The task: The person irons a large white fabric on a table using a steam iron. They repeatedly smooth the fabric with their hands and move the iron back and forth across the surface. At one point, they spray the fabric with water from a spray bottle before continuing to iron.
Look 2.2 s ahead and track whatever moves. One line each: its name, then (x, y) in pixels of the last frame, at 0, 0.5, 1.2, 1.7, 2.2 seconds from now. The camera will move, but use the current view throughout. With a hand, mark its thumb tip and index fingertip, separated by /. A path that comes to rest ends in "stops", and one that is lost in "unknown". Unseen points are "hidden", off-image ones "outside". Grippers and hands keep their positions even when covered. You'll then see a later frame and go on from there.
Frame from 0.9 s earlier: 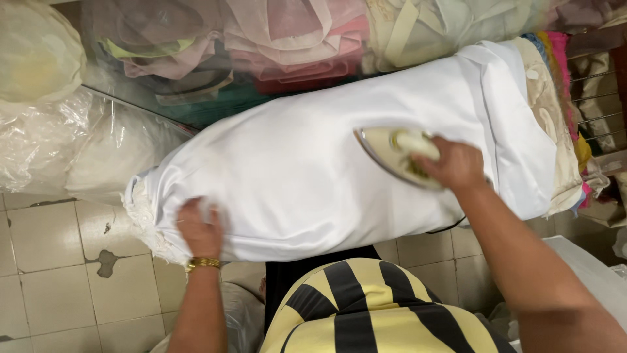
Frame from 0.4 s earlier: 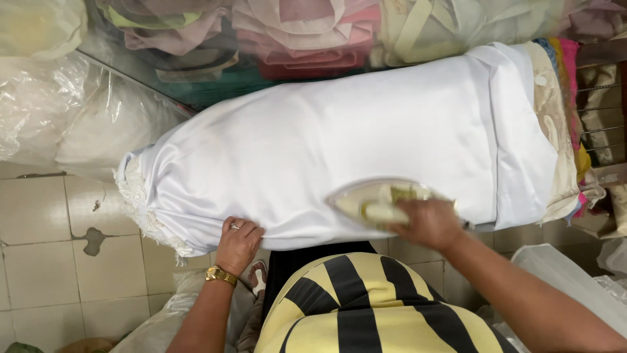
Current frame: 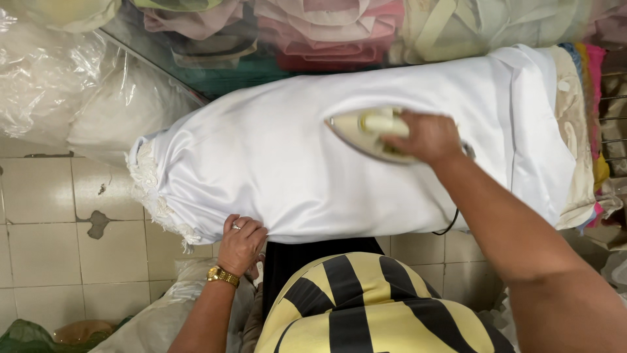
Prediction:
cream steam iron: (384, 134) (388, 214) (348, 113) (253, 149) (435, 119)
left hand: (268, 232)/(265, 232) (268, 232)/(265, 229) (266, 235)/(264, 234) (266, 236)/(263, 235) (294, 211)/(291, 207)
right hand: (386, 139)/(402, 120) (389, 238)/(401, 219) (346, 111)/(364, 97) (238, 152)/(260, 140) (437, 110)/(457, 110)

